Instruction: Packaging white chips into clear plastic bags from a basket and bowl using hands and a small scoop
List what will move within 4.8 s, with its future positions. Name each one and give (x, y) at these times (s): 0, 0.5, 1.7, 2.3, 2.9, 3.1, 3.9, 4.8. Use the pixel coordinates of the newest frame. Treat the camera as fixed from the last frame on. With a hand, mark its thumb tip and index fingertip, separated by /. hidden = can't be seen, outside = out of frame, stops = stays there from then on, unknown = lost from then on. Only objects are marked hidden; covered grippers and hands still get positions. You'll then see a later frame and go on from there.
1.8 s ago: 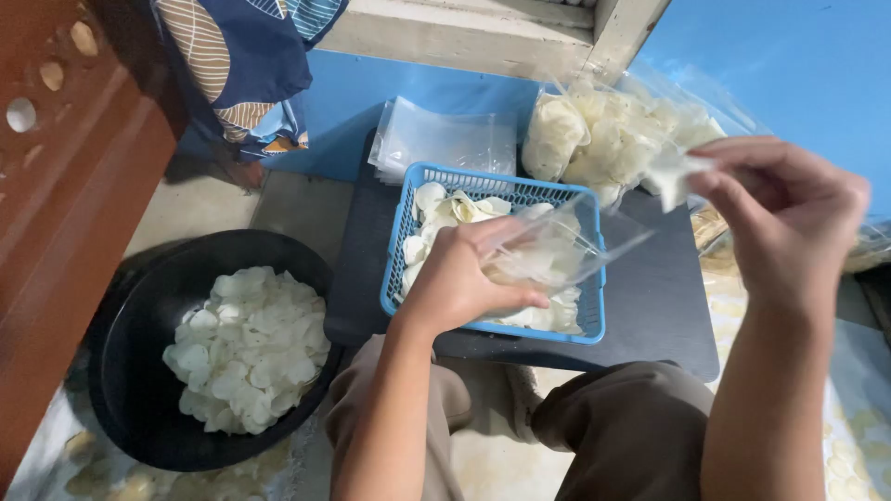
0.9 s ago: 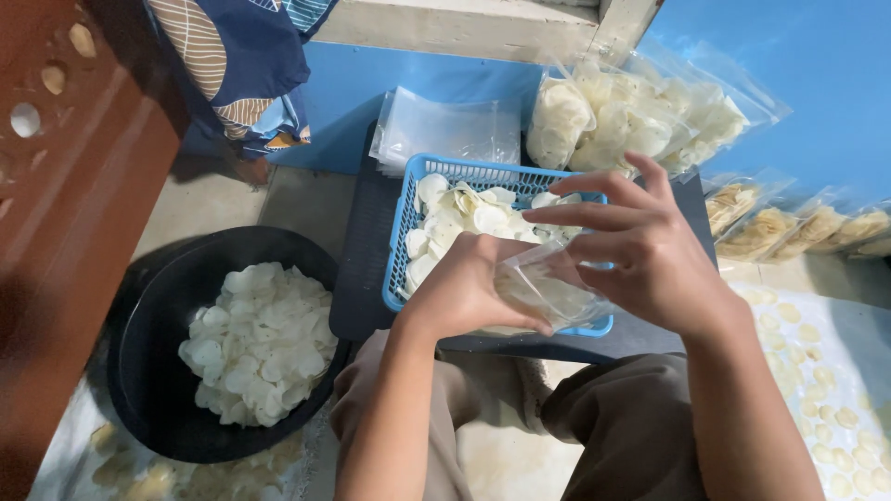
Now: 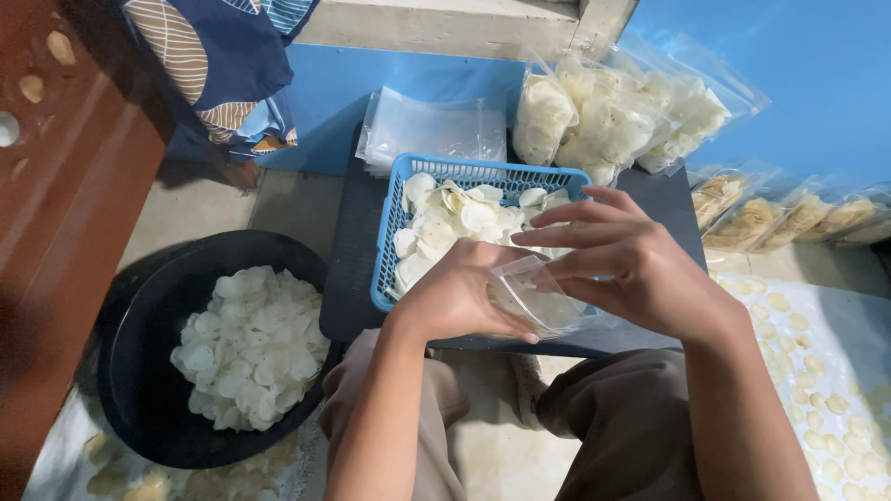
clear zip bag of white chips: (536, 295) (533, 293) (525, 298) (526, 289) (535, 251) (538, 251) (525, 241) (502, 239)
left hand: (526, 340)/(536, 283) (526, 339)/(528, 277) (523, 345)/(531, 278) (537, 330)/(543, 276) (556, 260)/(551, 188) (559, 248)/(541, 197) (544, 293)/(534, 190) (493, 252)/(468, 137)
right hand: (551, 299)/(536, 284) (557, 289)/(546, 275) (554, 334)/(526, 276) (574, 312)/(542, 257) (572, 256)/(573, 167) (558, 235)/(570, 176) (565, 258)/(593, 201) (541, 323)/(518, 178)

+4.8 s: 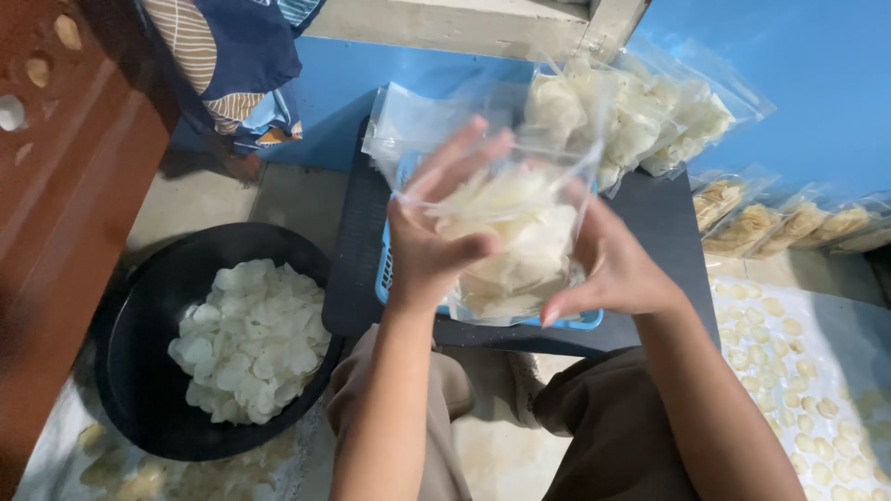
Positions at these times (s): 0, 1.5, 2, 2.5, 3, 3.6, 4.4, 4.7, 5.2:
clear zip bag of white chips: (511, 234) (487, 227) (479, 197) (498, 199) (544, 213) (545, 244) (540, 247) stops
left hand: (505, 246)/(480, 130) (420, 167)/(454, 176) (407, 161)/(417, 163) (422, 164)/(434, 171) (565, 235)/(511, 159) (578, 282)/(535, 208) (570, 266)/(543, 227) (573, 275)/(553, 228) (554, 254)/(549, 234)
right hand: (548, 319)/(527, 173) (585, 270)/(526, 157) (553, 198)/(532, 129) (587, 175)/(553, 137) (570, 216)/(572, 179) (574, 290)/(560, 239) (573, 268)/(578, 232) (589, 268)/(585, 241) (576, 245)/(591, 230)

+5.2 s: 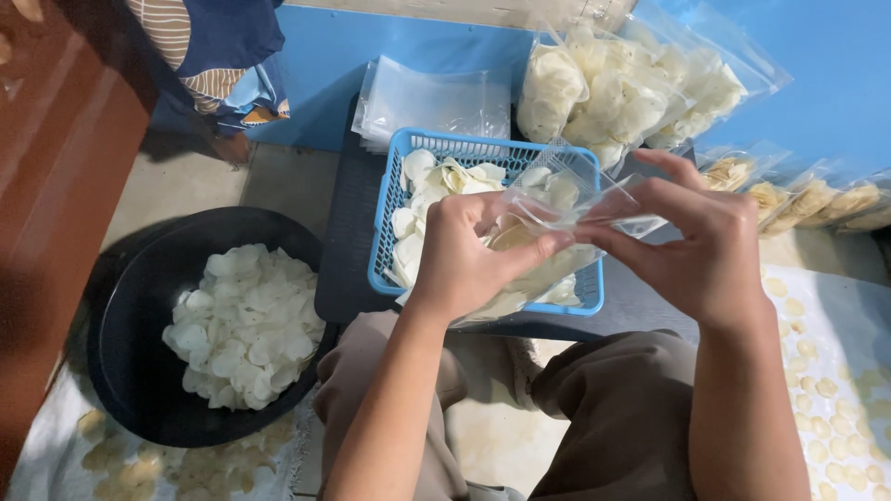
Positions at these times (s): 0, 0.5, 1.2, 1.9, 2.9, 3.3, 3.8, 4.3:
clear zip bag of white chips: (539, 244) (542, 237) (548, 217) (550, 233) (532, 245) (535, 248) (534, 247) (542, 275)
left hand: (556, 246)/(551, 224) (544, 217)/(533, 185) (555, 268)/(535, 175) (534, 279)/(534, 181) (524, 269)/(520, 192) (513, 270)/(529, 197) (521, 282)/(529, 204) (512, 309)/(552, 237)
right hand: (579, 236)/(596, 221) (573, 220)/(589, 166) (649, 204)/(795, 96) (581, 260)/(599, 215) (572, 292)/(548, 251) (579, 310)/(534, 253) (589, 300)/(579, 261) (556, 347)/(541, 285)

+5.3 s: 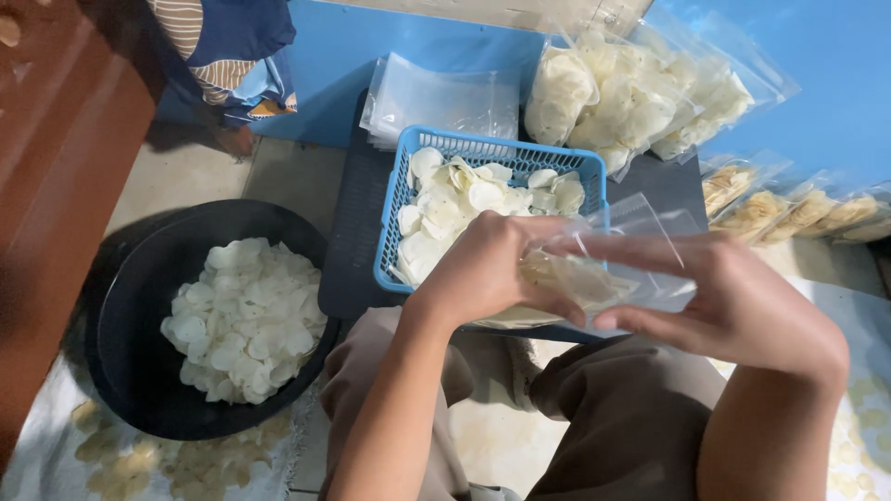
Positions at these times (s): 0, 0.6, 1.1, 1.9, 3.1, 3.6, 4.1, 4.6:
clear zip bag of white chips: (571, 276) (560, 251) (547, 251) (561, 243) (547, 259) (547, 256) (545, 258) (568, 257)
left hand: (584, 321)/(582, 237) (582, 284)/(573, 227) (576, 241)/(570, 211) (575, 244)/(569, 199) (574, 302)/(576, 226) (570, 293)/(571, 229) (570, 252)/(569, 211) (593, 237)/(582, 206)
right hand: (610, 330)/(585, 249) (621, 266)/(612, 246) (590, 194)/(780, 133) (600, 225)/(611, 205) (608, 297)/(596, 263) (604, 309)/(586, 270) (613, 243)/(737, 102) (607, 222)/(620, 204)

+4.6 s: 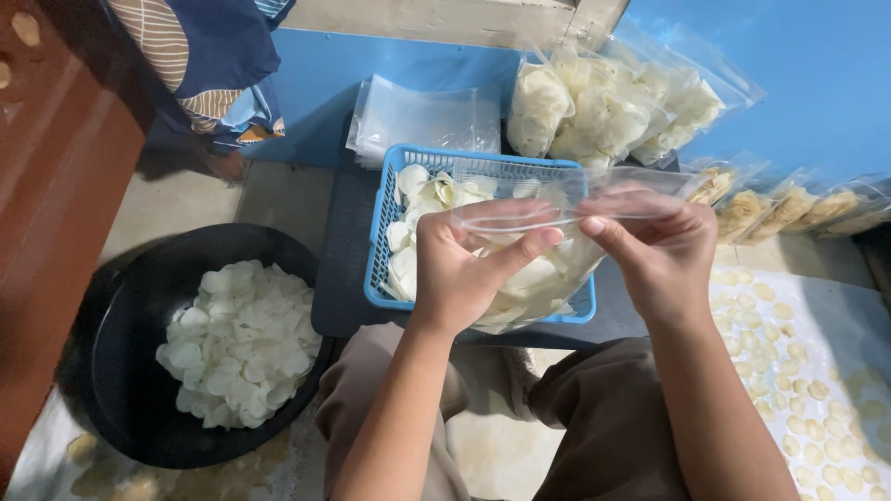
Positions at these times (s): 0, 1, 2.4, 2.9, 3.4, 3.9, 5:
left hand: (559, 237)/(548, 208) (556, 241)/(547, 225) (558, 239)/(554, 226) (552, 234)/(546, 221) (547, 237)/(542, 222) (542, 233)/(537, 221) (542, 239)/(535, 225)
right hand: (576, 222)/(587, 204) (549, 236)/(576, 197) (548, 234)/(576, 211) (559, 225)/(575, 210) (571, 227)/(580, 218) (586, 223)/(598, 221) (589, 230)/(609, 229)

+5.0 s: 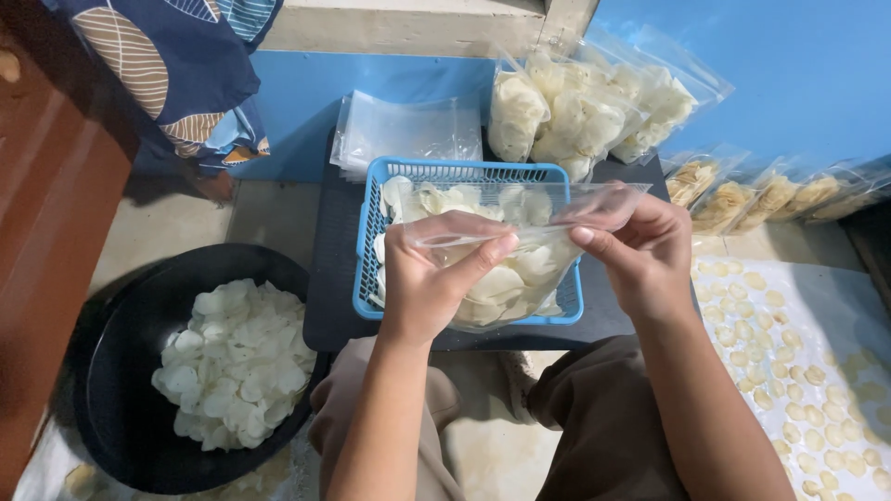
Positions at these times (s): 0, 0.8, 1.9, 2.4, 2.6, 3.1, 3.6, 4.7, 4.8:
clear zip bag of white chips: (512, 264) (524, 255) (527, 251) (517, 269) (518, 263) (517, 268) (514, 277) (599, 138) (606, 140)
left hand: (515, 244)/(508, 231) (525, 242)/(521, 238) (509, 223)/(505, 225) (542, 253)/(514, 210) (536, 243)/(514, 210) (508, 229)/(507, 208) (477, 203)/(492, 203) (488, 209)/(503, 216) (493, 207)/(502, 214)
right hand: (564, 231)/(584, 230) (552, 238)/(579, 229) (567, 229)/(591, 188) (534, 236)/(560, 205) (534, 232)/(567, 196) (554, 219)/(564, 209) (596, 189)/(567, 219) (601, 178)/(617, 159) (603, 163)/(623, 146)

